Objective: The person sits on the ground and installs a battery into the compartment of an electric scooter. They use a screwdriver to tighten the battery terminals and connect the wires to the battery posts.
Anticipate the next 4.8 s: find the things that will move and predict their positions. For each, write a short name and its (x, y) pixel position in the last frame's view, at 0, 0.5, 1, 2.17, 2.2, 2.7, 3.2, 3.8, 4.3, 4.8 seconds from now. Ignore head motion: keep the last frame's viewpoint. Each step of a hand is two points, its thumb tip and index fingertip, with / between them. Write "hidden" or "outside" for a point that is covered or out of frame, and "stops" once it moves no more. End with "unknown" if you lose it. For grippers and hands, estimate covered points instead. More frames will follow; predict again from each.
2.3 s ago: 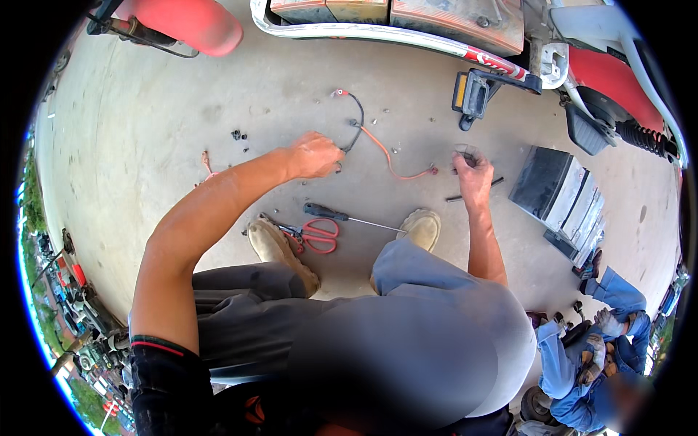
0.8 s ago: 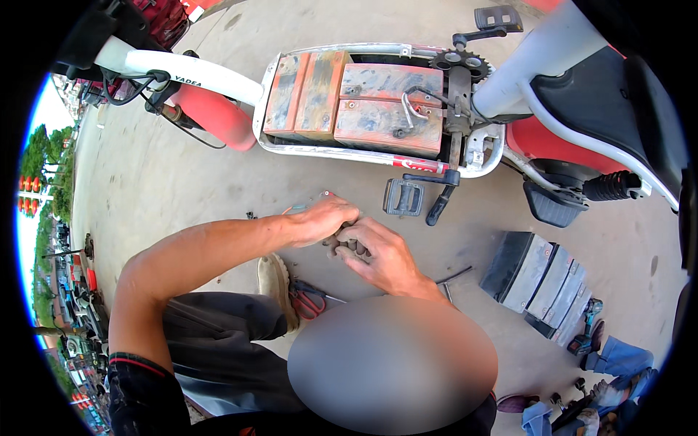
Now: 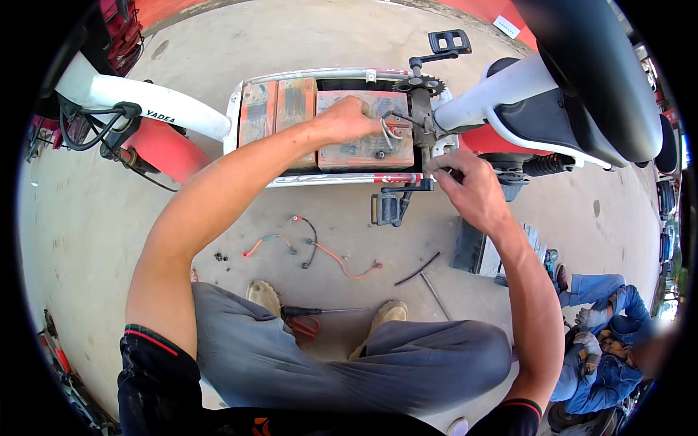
grey and black power leads: (387, 123) (401, 112) (397, 106) (402, 104) (401, 103) (400, 107) (401, 106) (403, 107) (402, 109) (396, 118)
left hand: (374, 127)/(366, 129) (399, 114)/(391, 118) (393, 120)/(392, 116) (403, 115)/(406, 112) (404, 113)/(406, 108) (397, 117)/(403, 111) (404, 119)/(406, 113) (400, 121)/(407, 115) (401, 122)/(406, 116) (395, 120)/(385, 123)
right hand: (440, 174)/(435, 165) (408, 142)/(416, 125) (411, 119)/(414, 115) (414, 109)/(413, 108) (414, 108)/(412, 108) (421, 117)/(417, 110) (411, 120)/(407, 114) (410, 118)/(407, 113) (409, 117)/(410, 114) (404, 116)/(407, 110)

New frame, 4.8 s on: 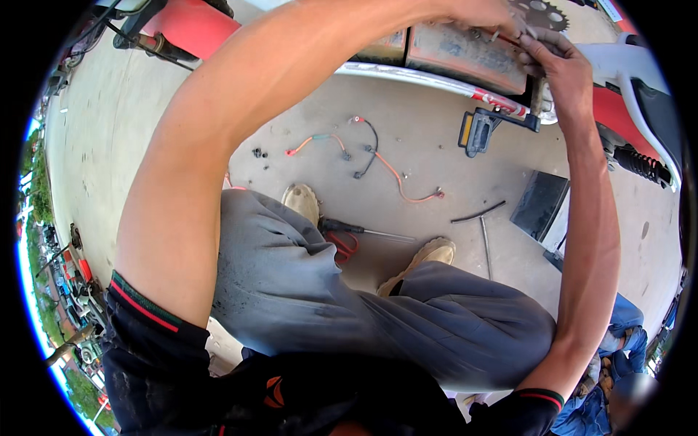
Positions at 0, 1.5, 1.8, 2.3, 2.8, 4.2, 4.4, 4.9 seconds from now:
black-handled screwdriver: (365, 231) (607, 77) (583, 34) (591, 41) (583, 29) (602, 37) (618, 32) (623, 40)
grey and black power leads: (508, 37) (518, 29) (524, 29) (520, 28) (518, 27) stops
left hand: (511, 37)/(497, 37) (513, 39)/(501, 44) (522, 37)/(511, 41) (514, 38)/(507, 41) (508, 38)/(497, 37) (512, 50)/(507, 33) (520, 47)/(511, 29) (522, 50)/(513, 27)

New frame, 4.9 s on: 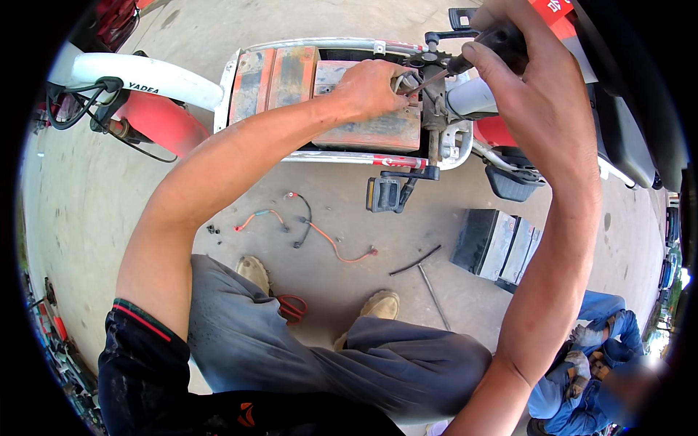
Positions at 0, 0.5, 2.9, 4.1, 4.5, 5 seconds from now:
black-handled screwdriver: (456, 68) (444, 50) hidden hidden hidden hidden
left hand: (414, 104)/(408, 83) (415, 108)/(411, 85) (423, 109)/(418, 96) (393, 82)/(391, 47) (380, 87)/(380, 55) (384, 86)/(385, 56)
right hand: (474, 43)/(488, 26) (456, 26)/outside unknown

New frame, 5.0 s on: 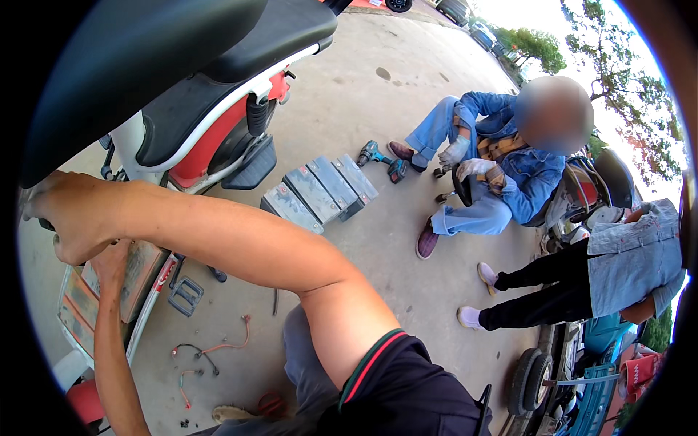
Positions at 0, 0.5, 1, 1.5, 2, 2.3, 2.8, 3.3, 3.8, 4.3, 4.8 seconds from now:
black-handled screwdriver: hidden hidden hidden hidden hidden hidden (83, 220) (83, 222) (79, 226) (82, 224) (126, 236)
left hand: (122, 232)/(105, 212) (121, 229)/(104, 215) (126, 230)/(112, 221) (126, 229)/(110, 222) (127, 230)/(115, 227) (130, 227)/(114, 221) (134, 225)/(126, 223) (139, 231)/(124, 217) (139, 232)/(124, 216) (130, 233)/(123, 217) (131, 230)/(121, 221)
right hand: (63, 245)/(42, 218) (64, 239)/(42, 203) (65, 233)/(44, 200) (62, 221)/(52, 193) (65, 203)/(54, 179) (66, 220)/(57, 193) (43, 180)/(58, 178) (59, 161)/(77, 176) (44, 169)/(43, 165) (46, 163)/(49, 173) (84, 172)/(85, 190)

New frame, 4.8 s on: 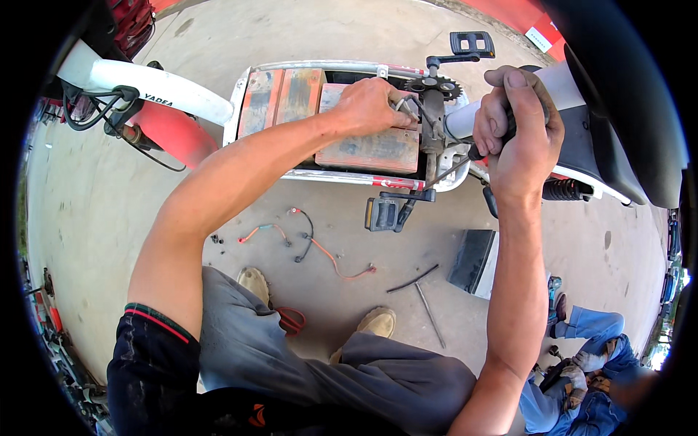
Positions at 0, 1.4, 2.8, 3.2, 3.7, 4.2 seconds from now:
black-handled screwdriver: (473, 156) (439, 136) (439, 199) (439, 197) (432, 196) (429, 196)
grey and black power leads: (406, 105) hidden (409, 112) (416, 117) (413, 112) (410, 111)
left hand: (413, 125)/(406, 107) (386, 104)/(380, 91) (387, 112)/(385, 119) (410, 118)/(411, 114) (400, 129)/(403, 122) (398, 142)/(404, 129)
right hand: (511, 74)/(485, 77) (466, 52)/(455, 61) (414, 133)/(411, 133) (411, 132)/(409, 135) (416, 126)/(410, 129) (415, 128)/(410, 129)

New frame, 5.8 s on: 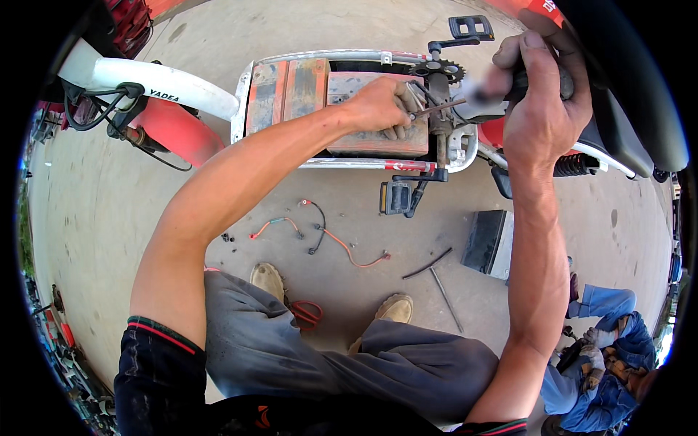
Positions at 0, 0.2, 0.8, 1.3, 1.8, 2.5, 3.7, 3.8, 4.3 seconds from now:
black-handled screwdriver: (476, 98) (470, 99) (468, 96) (455, 93) (463, 87) (460, 93) (454, 56) (453, 53) (463, 73)
left hand: (409, 120)/(413, 114) (411, 119)/(414, 114) (410, 118)/(413, 114) (409, 116)/(414, 114) (409, 123)/(411, 112) (412, 124)/(407, 110) (387, 99)/(386, 88) (416, 120)/(417, 113) (418, 128)/(424, 121)
right hand: (536, 36)/(530, 17) (518, 41)/(507, 18) (515, 38)/(505, 16) (459, 42)/(457, 19) (466, 55)/(487, 19) (471, 76)/(478, 28) (393, 40)/outside (442, 53)/outside (482, 61)/(476, 7)

